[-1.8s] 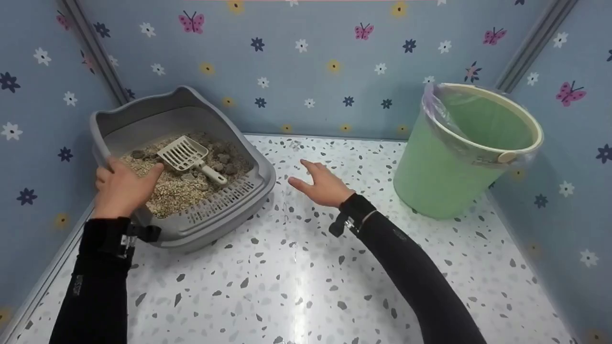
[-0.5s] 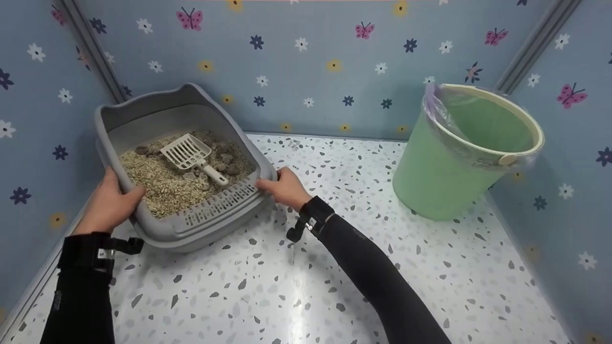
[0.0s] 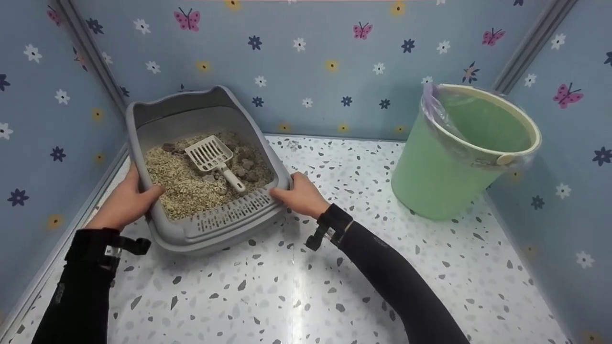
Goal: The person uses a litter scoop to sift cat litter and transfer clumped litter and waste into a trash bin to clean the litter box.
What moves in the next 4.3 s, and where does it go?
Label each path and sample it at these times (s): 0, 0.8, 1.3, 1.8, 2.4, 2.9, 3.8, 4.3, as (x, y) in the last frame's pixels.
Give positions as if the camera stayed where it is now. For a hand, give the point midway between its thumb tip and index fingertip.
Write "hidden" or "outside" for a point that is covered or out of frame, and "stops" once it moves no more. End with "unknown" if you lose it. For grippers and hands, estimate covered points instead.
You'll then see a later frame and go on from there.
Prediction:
gray litter box: (207, 170) (258, 174) (277, 177) (289, 183) (297, 194) stops
white slotted litter scoop: (212, 159) (212, 159) (212, 159) (212, 159) (212, 159) (212, 159) (302, 178) (301, 177)
left hand: (146, 163) (195, 162) (211, 162) (226, 168) (233, 178) (236, 176) (234, 170) (233, 170)
right hand: (273, 183) (314, 200) (327, 211) (341, 223) (351, 236) (352, 238) (310, 205) (310, 204)

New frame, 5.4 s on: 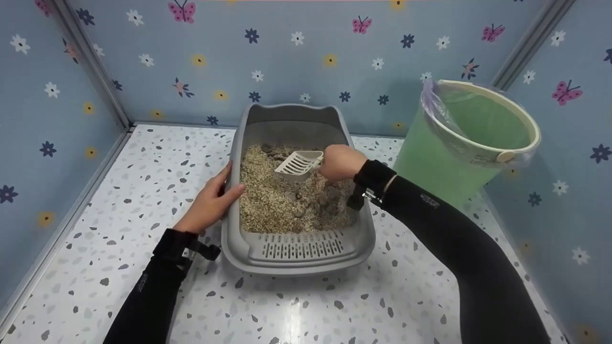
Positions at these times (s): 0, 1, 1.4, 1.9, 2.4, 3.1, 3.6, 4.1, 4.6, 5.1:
white slotted litter scoop: (302, 164) (323, 217) (306, 214) (297, 201) (293, 198) (279, 186) (274, 179) (272, 175) (273, 174) (271, 163)
bunch of litter clumps: hidden hidden hidden (293, 190) (289, 189) (276, 179) (270, 174) (268, 171) (268, 170) (267, 159)
right hand: (320, 166) (335, 187) (329, 186) (316, 188) (310, 190) (293, 189) (284, 182) (286, 182) (285, 182) (286, 175)

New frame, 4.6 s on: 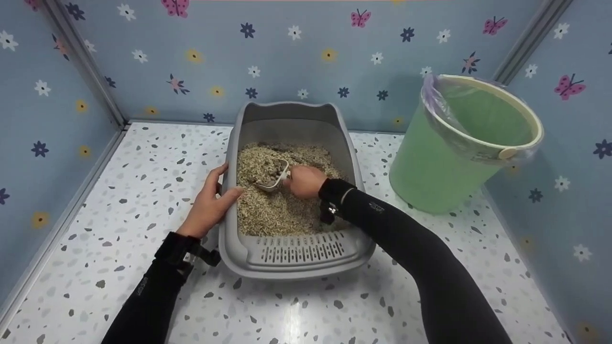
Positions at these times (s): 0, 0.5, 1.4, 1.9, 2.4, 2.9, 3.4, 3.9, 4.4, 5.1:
white slotted litter scoop: (271, 173) (268, 161) (279, 147) (279, 144) (280, 142) (281, 135) (282, 129) (284, 126) (283, 124) (286, 121)
bunch of litter clumps: (266, 168) (265, 156) (275, 142) (276, 140) (276, 137) (278, 132) (280, 127) (283, 124) (282, 122) (286, 121)
right hand: (284, 180) (284, 173) (290, 163) (290, 162) (289, 161) (289, 156) (291, 153) (292, 150) (291, 149) (296, 147)

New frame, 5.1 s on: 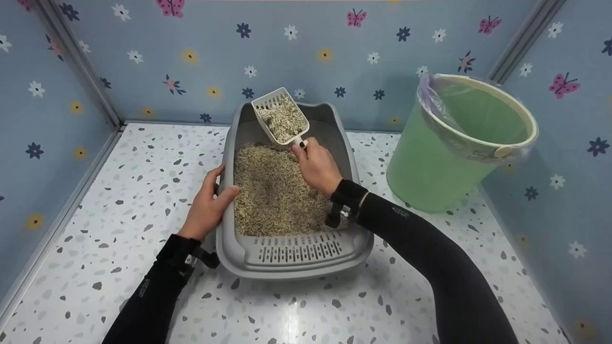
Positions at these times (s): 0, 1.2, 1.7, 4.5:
white slotted litter scoop: (283, 120) (300, 167) (297, 160) hidden
bunch of litter clumps: (283, 120) (297, 167) (294, 159) hidden
right hand: (293, 147) (311, 183) (306, 176) unknown

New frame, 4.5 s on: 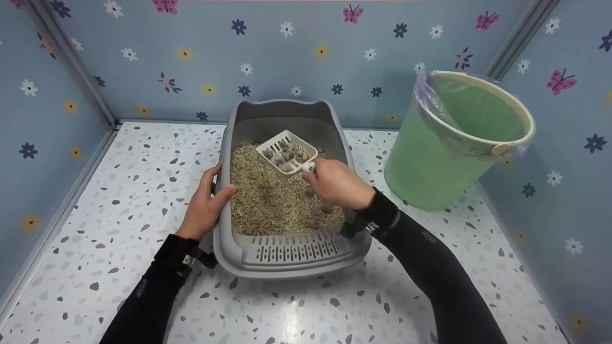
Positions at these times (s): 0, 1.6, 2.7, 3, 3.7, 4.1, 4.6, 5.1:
white slotted litter scoop: hidden (291, 153) (293, 163) (296, 161) (308, 148) (336, 128) (374, 105) (407, 91)
bunch of litter clumps: hidden (287, 151) (288, 163) (292, 161) (303, 147) (330, 128) (369, 104) (402, 91)

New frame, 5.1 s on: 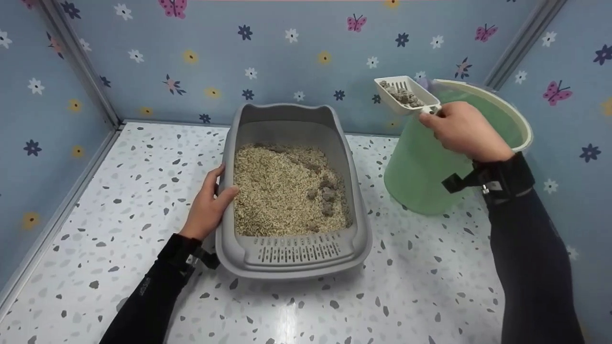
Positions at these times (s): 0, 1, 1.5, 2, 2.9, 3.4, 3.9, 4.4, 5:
white slotted litter scoop: (409, 97) (472, 100) (464, 109) (460, 105) (369, 121) (315, 194) (320, 201) (327, 209) (327, 211)
bunch of litter clumps: (404, 97) (465, 100) (460, 108) hidden hidden hidden hidden hidden hidden
right hand: (421, 121) (469, 121) (466, 133) (475, 125) (387, 140) (333, 195) (342, 190) (339, 191) (334, 182)

